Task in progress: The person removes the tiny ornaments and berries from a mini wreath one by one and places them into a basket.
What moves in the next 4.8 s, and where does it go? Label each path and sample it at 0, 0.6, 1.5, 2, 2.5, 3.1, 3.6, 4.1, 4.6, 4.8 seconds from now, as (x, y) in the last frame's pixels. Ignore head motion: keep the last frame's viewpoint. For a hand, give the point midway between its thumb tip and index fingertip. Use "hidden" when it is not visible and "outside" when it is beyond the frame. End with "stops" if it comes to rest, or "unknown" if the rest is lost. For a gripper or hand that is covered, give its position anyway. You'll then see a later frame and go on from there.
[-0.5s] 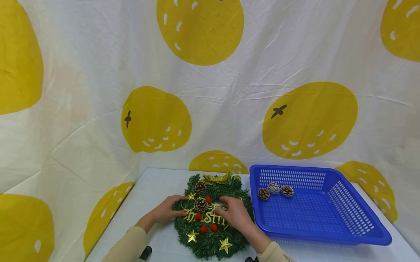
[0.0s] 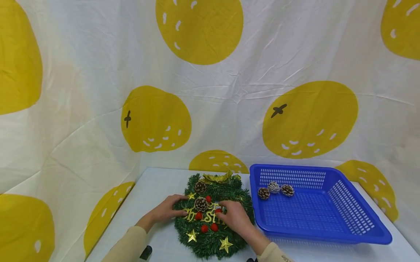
small red berry: (218, 212) (218, 211) (218, 202) (220, 190) (230, 171) (250, 159) (273, 161) (285, 174) (288, 177) (288, 177)
right hand: (216, 212) (216, 215) (216, 204) (219, 191) (228, 173) (250, 161) (275, 164) (287, 178) (289, 181) (289, 182)

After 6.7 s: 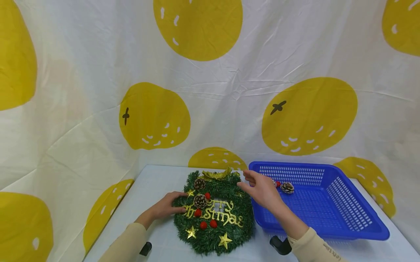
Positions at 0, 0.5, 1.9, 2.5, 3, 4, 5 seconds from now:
small red berry: (213, 223) (213, 223) (213, 223) (213, 223) (213, 224) (213, 224) (218, 197)
right hand: (241, 178) (230, 191) (211, 220) (210, 224) (210, 228) (210, 231) (215, 199)

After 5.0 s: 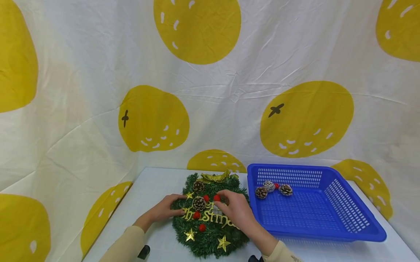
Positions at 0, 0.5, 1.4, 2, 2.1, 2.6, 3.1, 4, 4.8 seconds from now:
small red berry: (217, 199) (230, 175) (259, 160) (275, 166) (275, 167) (285, 174) (275, 182) stops
right hand: (214, 201) (228, 178) (258, 161) (274, 168) (275, 169) (284, 179) (286, 179) (256, 168) (222, 187)

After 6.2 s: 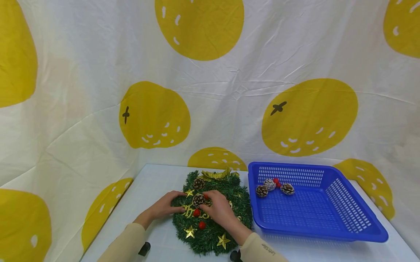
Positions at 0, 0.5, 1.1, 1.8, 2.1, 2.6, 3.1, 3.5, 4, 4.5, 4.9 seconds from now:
brown pine cone with white tips: (199, 201) (199, 200) (199, 201) (205, 189) (209, 182) (220, 171) (231, 164) (240, 159) (252, 161) (264, 165) (272, 171)
right hand: (200, 202) (200, 201) (196, 202) (202, 190) (206, 182) (216, 170) (228, 164) (238, 159) (251, 160) (266, 163) (275, 171)

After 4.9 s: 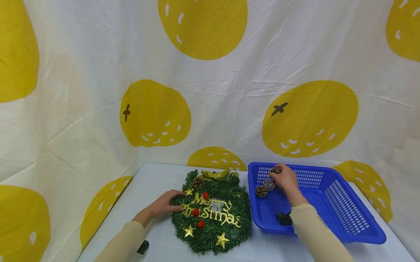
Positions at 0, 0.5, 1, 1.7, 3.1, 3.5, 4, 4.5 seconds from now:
brown pine cone with white tips: (276, 171) (272, 200) stops
right hand: (274, 172) (280, 176) (272, 168) (248, 165) (209, 202) (202, 210) (198, 220) (198, 223)

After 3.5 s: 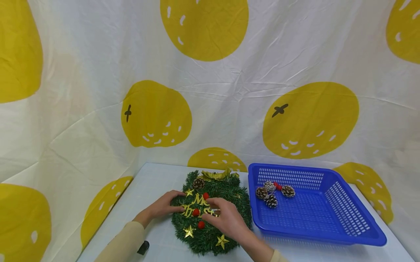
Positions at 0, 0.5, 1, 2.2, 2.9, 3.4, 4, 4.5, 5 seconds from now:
small red berry: (201, 225) (201, 225) (201, 225) (201, 225) (212, 205) (220, 193) (232, 179) (245, 174) (260, 168)
right hand: (202, 210) (198, 220) (198, 223) (196, 228) (208, 207) (216, 195) (229, 180) (242, 175) (258, 170)

